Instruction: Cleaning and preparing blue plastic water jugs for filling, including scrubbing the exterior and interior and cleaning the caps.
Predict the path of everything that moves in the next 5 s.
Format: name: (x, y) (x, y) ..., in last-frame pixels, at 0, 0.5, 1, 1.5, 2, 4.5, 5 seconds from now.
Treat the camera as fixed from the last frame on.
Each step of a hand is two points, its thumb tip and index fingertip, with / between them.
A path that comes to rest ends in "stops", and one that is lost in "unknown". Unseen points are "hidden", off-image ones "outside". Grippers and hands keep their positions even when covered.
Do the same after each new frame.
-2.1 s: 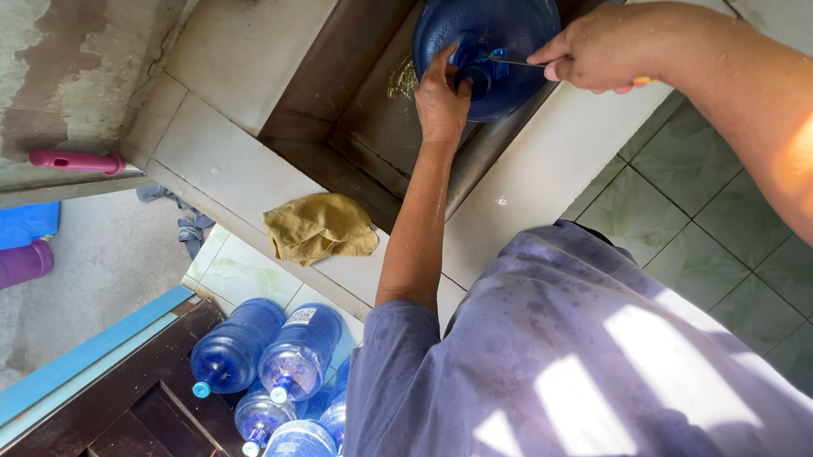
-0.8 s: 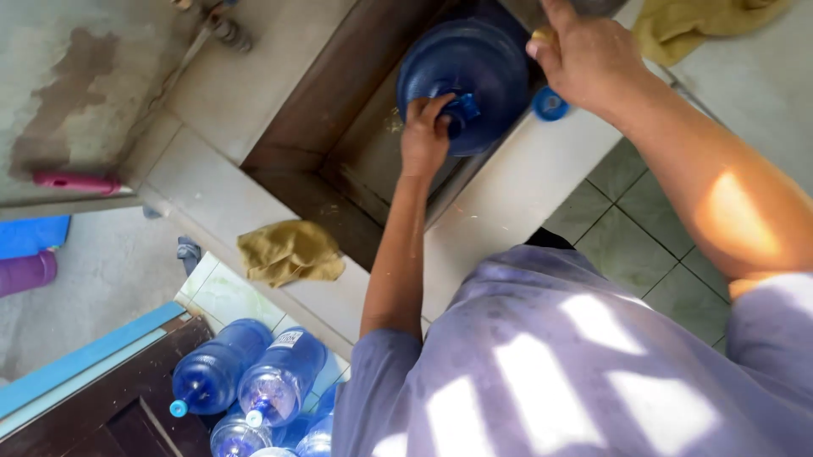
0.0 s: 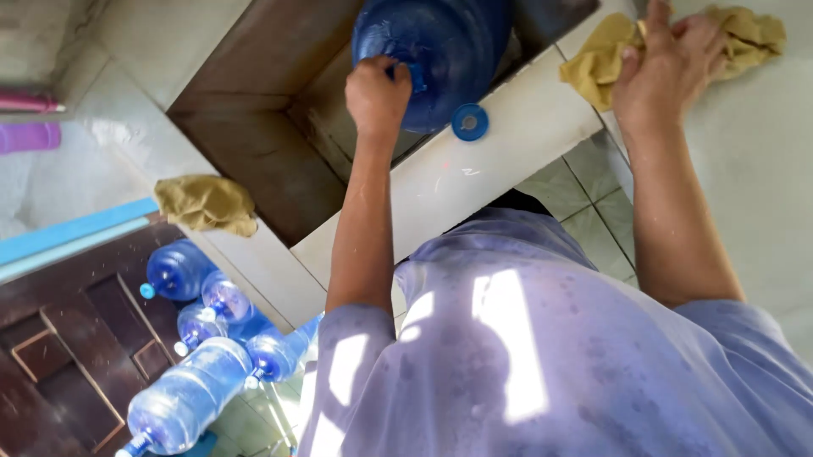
open blue water jug: (429, 57) (451, 43) (421, 24) (456, 17) (426, 30) (441, 6) (434, 14)
left hand: (401, 63)/(392, 60) (420, 58)/(419, 57) (454, 34)/(448, 12) outside (369, 8)/outside outside outside
right hand: (631, 69)/(648, 20) (431, 104)/(401, 66) outside outside (412, 31)/(426, 39) unknown

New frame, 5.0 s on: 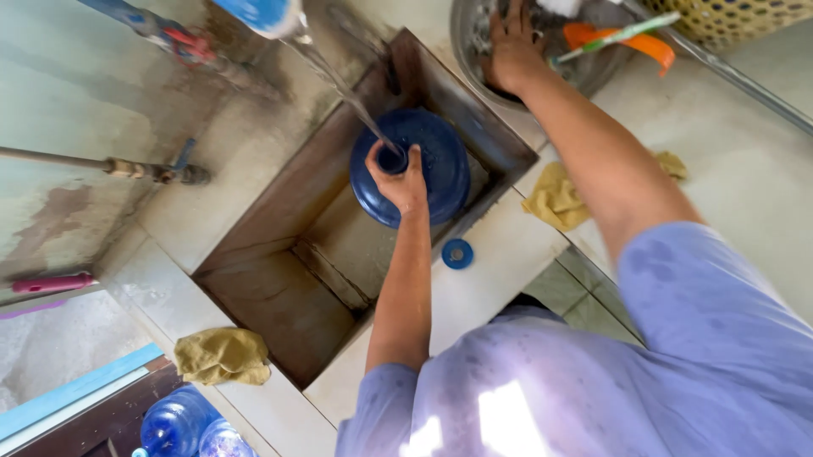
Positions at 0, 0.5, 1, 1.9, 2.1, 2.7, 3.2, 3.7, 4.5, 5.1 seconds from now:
open blue water jug: (412, 168) (371, 191) (331, 261) (307, 280) (303, 285) (327, 275) (303, 268) (300, 263) (338, 267) (272, 287)
steel wool scourer: (498, 53) (394, 157) (304, 246) (284, 249) (293, 240) (302, 259) (316, 222) (308, 220) (306, 273) (286, 205)
left hand: (414, 141)/(382, 139) (321, 177)/(301, 182) (272, 250)/(263, 264) (314, 265)/(293, 267) (323, 267)/(300, 271) (354, 272)/(332, 259) (312, 240)/(291, 249) (297, 242)/(280, 252) (378, 268)/(363, 251) (192, 358)/(200, 334)

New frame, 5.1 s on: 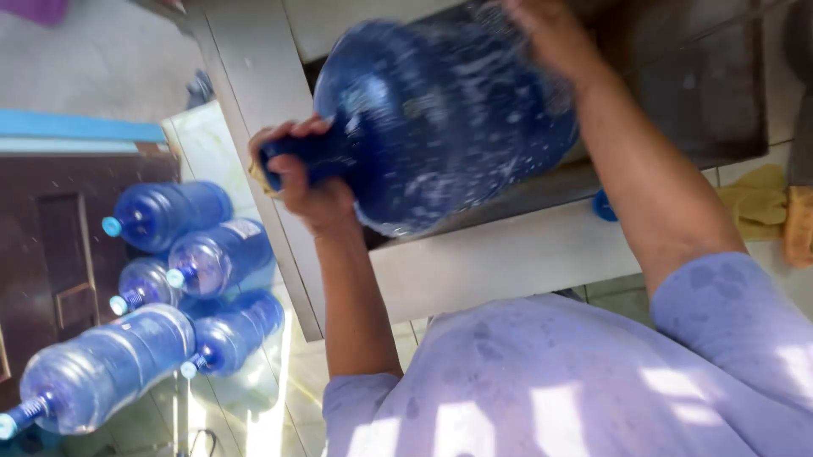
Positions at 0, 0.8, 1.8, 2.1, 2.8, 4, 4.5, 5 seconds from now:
open blue water jug: (438, 124) (417, 167) (385, 154) (351, 172) (360, 188) (330, 187) (346, 192) (351, 200)
steel wool scourer: (506, 23) (525, 66) (397, 42) (434, 18) (314, 75) (365, 70) (404, 8) (368, 49)
left hand: (287, 159)/(293, 130) (251, 270)/(245, 224) (284, 204)/(271, 187) (240, 343)/(220, 292) (218, 318)/(206, 279) (146, 343)/(173, 310) (170, 352)/(186, 315) (183, 338)/(174, 314)
right hand: (495, 27)/(479, 18) (482, 41)/(495, 30) (397, 57)/(387, 44) outside (299, 66)/(306, 63) (358, 90)/(347, 53) (429, 19)/(407, 9) (356, 34)/(348, 30)

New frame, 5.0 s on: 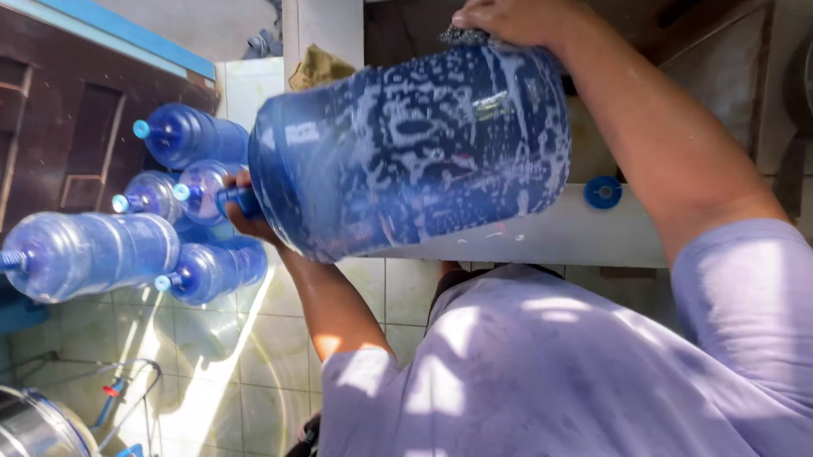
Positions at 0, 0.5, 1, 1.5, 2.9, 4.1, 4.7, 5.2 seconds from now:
open blue water jug: (406, 150) (415, 148) (405, 170) (396, 173) (588, 142) (552, 157) (529, 180) (539, 176)
steel wool scourer: (465, 36) (413, 78) (517, 119) (587, 147) (679, 96) (569, 112) (598, 150) (619, 146)
left hand: (225, 205)/(228, 183) (256, 242)/(254, 213) (313, 266)/(291, 230) (287, 247)/(271, 203) (566, 114)/(549, 100) (513, 153)/(501, 136) (457, 209)/(456, 181) (473, 180)/(459, 178)
right hand: (463, 17)/(455, 21) (393, 83)/(391, 69) (388, 83)/(398, 77) (584, 117)/(581, 145) (683, 107)/(675, 79) (553, 131)/(554, 119) (578, 147)/(577, 152) (596, 140)/(595, 145)

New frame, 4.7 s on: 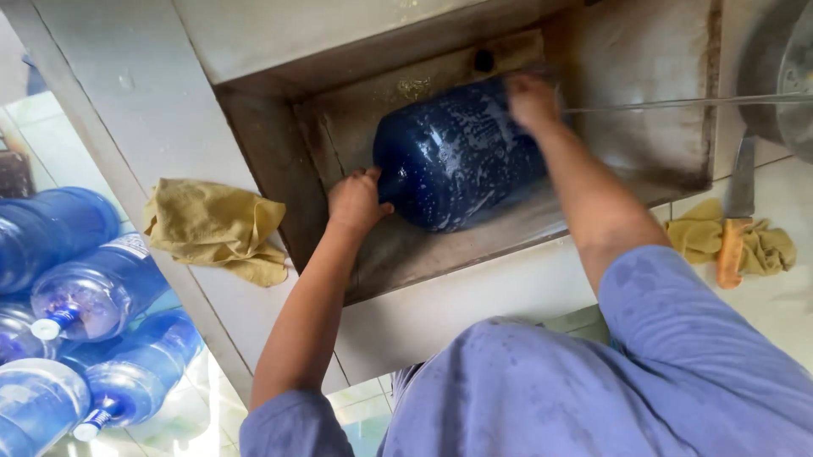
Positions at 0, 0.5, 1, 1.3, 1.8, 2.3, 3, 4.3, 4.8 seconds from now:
open blue water jug: (464, 152) (475, 147) (448, 147) (451, 157) (452, 151) (454, 146) (442, 157) (450, 156) (452, 142)
steel wool scourer: (533, 79) (557, 68) (538, 85) (453, 95) (468, 71) (446, 75) (528, 95) (400, 86) (421, 75)
left hand: (390, 212)/(377, 173) (398, 171)/(378, 167) (349, 147)/(327, 146) (335, 149)/(328, 154) (356, 168)/(336, 147) (352, 152)/(332, 145) (333, 153)/(314, 143) (340, 151)/(346, 158) (368, 137)/(355, 133)
right hand: (509, 79)/(507, 81) (529, 64)/(527, 66) (518, 84)/(517, 90) (435, 91)/(441, 93) (443, 79)/(450, 86) (436, 73)/(444, 79) (509, 99)/(506, 96) (399, 89)/(403, 95) (419, 102)/(422, 89)

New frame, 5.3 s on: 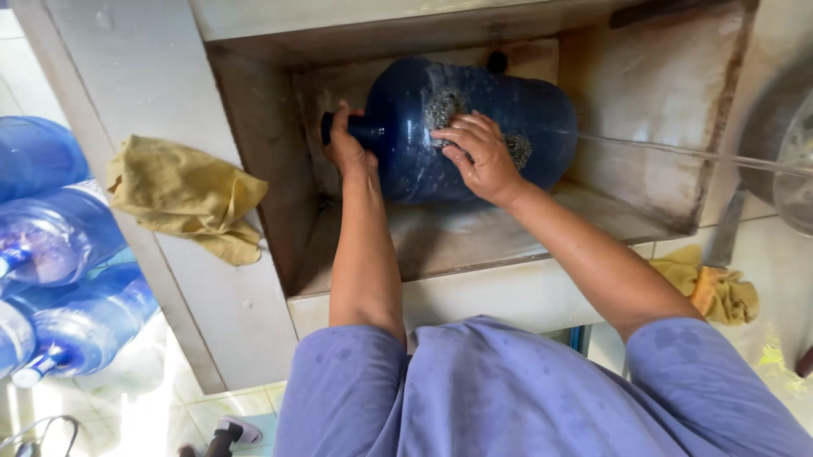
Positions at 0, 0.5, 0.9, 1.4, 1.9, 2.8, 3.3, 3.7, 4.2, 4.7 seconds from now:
open blue water jug: (464, 132) (453, 143) (437, 151) (441, 168) (478, 118) (533, 132) (555, 161) (586, 131) (625, 144) (627, 154)
steel wool scourer: (447, 112) (449, 88) (522, 116) (551, 221) (506, 81) (603, 86) (530, 61) (649, 109) outside outside
left hand: (339, 102)/(344, 112) (322, 102)/(328, 113) (300, 126)/(312, 138) (307, 135)/(313, 140) (391, 95)/(375, 80) (552, 145)/(536, 118) (598, 190)/(611, 154) (624, 157)/(628, 114) (649, 150)/(655, 113) (649, 150)/(659, 114)
right hand: (442, 150)/(436, 135) (433, 117)/(436, 91) (519, 162)/(514, 134) (543, 151)/(521, 161) (517, 73)/(509, 60) (600, 93)/(616, 46) (536, 95)/(525, 76) (701, 92)/(707, 87) outside outside

